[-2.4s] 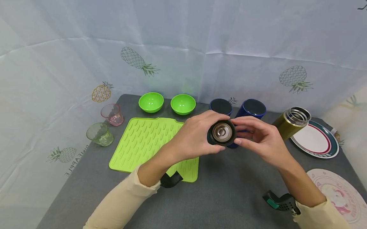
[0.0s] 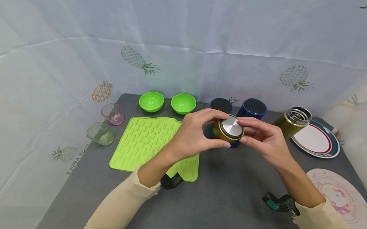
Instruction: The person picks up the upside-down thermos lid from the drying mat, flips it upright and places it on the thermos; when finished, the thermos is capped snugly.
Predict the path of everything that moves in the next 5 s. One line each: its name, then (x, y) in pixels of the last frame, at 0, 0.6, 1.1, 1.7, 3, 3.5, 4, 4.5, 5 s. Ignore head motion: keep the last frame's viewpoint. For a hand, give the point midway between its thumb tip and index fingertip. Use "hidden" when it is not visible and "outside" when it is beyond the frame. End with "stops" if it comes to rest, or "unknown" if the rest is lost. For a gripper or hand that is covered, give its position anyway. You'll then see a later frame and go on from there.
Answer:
gold thermos lid with silver top: (229, 128) (234, 128) (246, 123) (274, 109) (276, 115) (277, 118) (280, 126) (283, 133) (287, 136)
gold thermos body: (287, 125) (287, 125) (287, 125) (287, 125) (281, 135) (281, 139) (280, 148) (277, 157) (276, 159)
left hand: (230, 133) (234, 133) (247, 128) (275, 113) (278, 119) (281, 123) (283, 131) (285, 138) (291, 141)
right hand: (242, 131) (247, 132) (261, 126) (293, 111) (296, 124) (296, 129) (290, 139) (289, 144) (290, 145)

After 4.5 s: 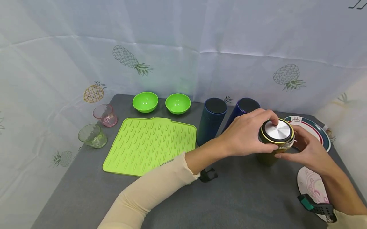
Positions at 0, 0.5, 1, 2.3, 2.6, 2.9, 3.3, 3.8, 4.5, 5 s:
gold thermos lid with silver top: (277, 133) (281, 135) (279, 136) (282, 140) (279, 141) (277, 141) (276, 140) (275, 142) stops
gold thermos body: (271, 156) (270, 158) (269, 157) (269, 160) (268, 159) (266, 160) stops
left hand: (279, 137) (284, 140) (281, 142) (291, 147) (287, 149) (284, 149) (287, 147) (283, 149) (281, 150) (282, 147)
right hand: (283, 142) (283, 143) (280, 145) (280, 146) (278, 146) (277, 146) stops

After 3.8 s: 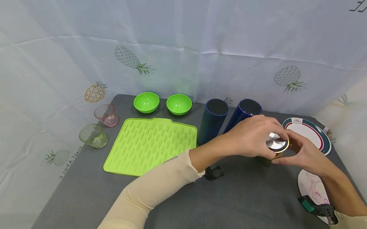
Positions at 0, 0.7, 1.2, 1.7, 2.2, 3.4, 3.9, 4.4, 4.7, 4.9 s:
left hand: (284, 150) (283, 151) (283, 147) (284, 146) (284, 145) (284, 146) (281, 149) (276, 150) (278, 152) (280, 152)

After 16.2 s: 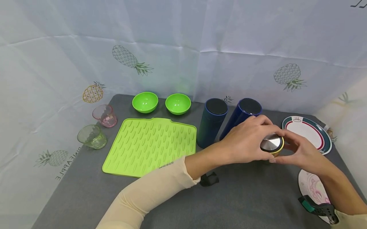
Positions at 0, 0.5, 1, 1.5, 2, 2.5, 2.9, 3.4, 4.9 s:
gold thermos lid with silver top: (271, 144) (271, 144) (270, 146) (271, 141) (269, 147) (269, 145) (272, 143) (272, 146) (278, 137)

